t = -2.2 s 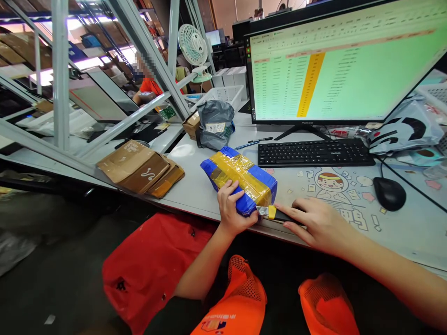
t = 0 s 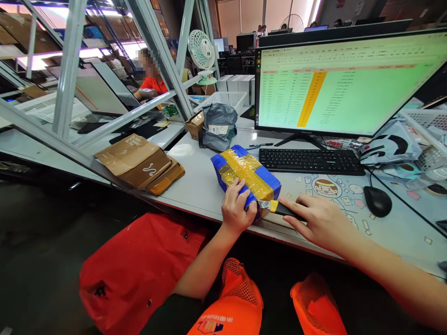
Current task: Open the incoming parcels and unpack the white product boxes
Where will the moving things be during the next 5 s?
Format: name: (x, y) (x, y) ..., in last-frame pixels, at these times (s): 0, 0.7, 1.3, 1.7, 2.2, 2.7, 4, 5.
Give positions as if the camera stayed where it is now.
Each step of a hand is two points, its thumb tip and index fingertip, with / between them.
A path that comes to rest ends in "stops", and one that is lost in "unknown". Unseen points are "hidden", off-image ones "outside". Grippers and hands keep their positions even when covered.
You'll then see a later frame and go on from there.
blue cardboard parcel with yellow tape: (246, 179) (239, 181) (269, 195) (286, 202) (284, 199) (268, 196) (263, 208) (261, 205)
black and yellow utility knife: (281, 208) (320, 199) (288, 223) (315, 233) (317, 211) (321, 175) (355, 199) (355, 199)
left hand: (252, 201)/(252, 193) (213, 196)/(217, 185) (271, 230)/(246, 211) (287, 241)/(270, 224) (275, 236)/(262, 215) (255, 231)/(240, 203) (288, 191)/(294, 159) (265, 156)/(266, 155)
right hand: (287, 217)/(279, 199) (320, 205)/(308, 191) (294, 230)/(283, 210) (323, 244)/(309, 221) (321, 217)/(309, 199) (323, 179)/(319, 167) (292, 188)/(298, 166) (313, 193)/(319, 186)

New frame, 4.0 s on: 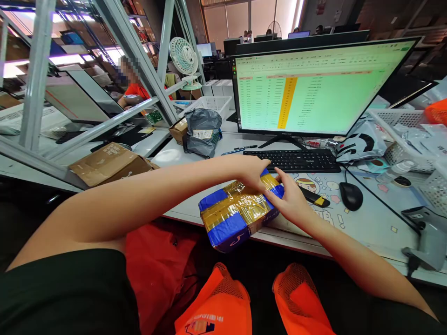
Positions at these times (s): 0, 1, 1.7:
left hand: (262, 193)/(269, 162) (241, 159)/(245, 158) (232, 214)/(236, 207)
right hand: (265, 190)/(272, 168) (283, 194)/(282, 187) (272, 231)/(261, 231)

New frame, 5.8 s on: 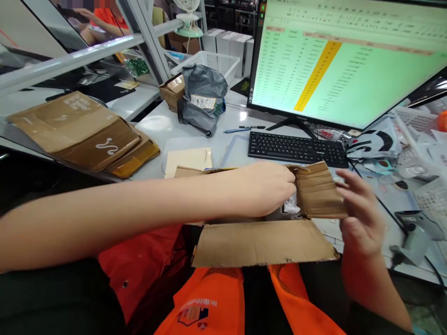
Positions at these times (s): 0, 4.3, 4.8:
left hand: (284, 198)/(283, 200) (233, 218)/(238, 213) (250, 167)/(243, 161)
right hand: (336, 216)/(324, 194) (364, 195)/(356, 190) (383, 193)/(389, 184)

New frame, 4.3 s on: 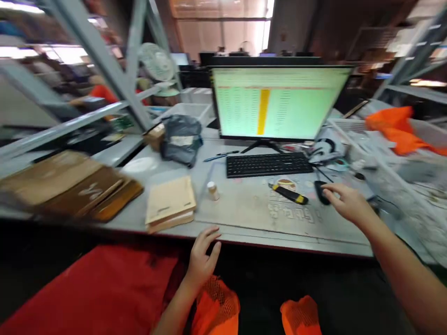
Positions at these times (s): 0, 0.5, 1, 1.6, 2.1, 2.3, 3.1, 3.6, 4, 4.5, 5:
small white-capped bottle: (213, 191) (216, 187) (260, 177) (267, 188) stops
grey barcode scanner: (388, 212) hidden hidden (305, 219) (320, 224) (317, 222) (375, 211) (381, 214) stops
left hand: (218, 240)/(223, 233) (229, 188)/(222, 184) (264, 169)/(263, 171) (274, 182)/(271, 180) (271, 177)/(266, 178) (273, 178)/(268, 180) stops
right hand: (329, 192)/(325, 190) (347, 188)/(352, 179) unknown

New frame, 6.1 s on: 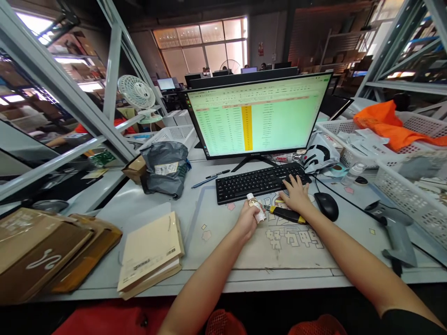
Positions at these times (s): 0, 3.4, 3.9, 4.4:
grey barcode scanner: (396, 233) hidden hidden (301, 298)
flat cream-white product box: (151, 248) (153, 248) (182, 276) (205, 254)
left hand: (264, 206)/(255, 201) (148, 264)/(127, 256) (165, 311)/(146, 295) (196, 290)/(183, 289)

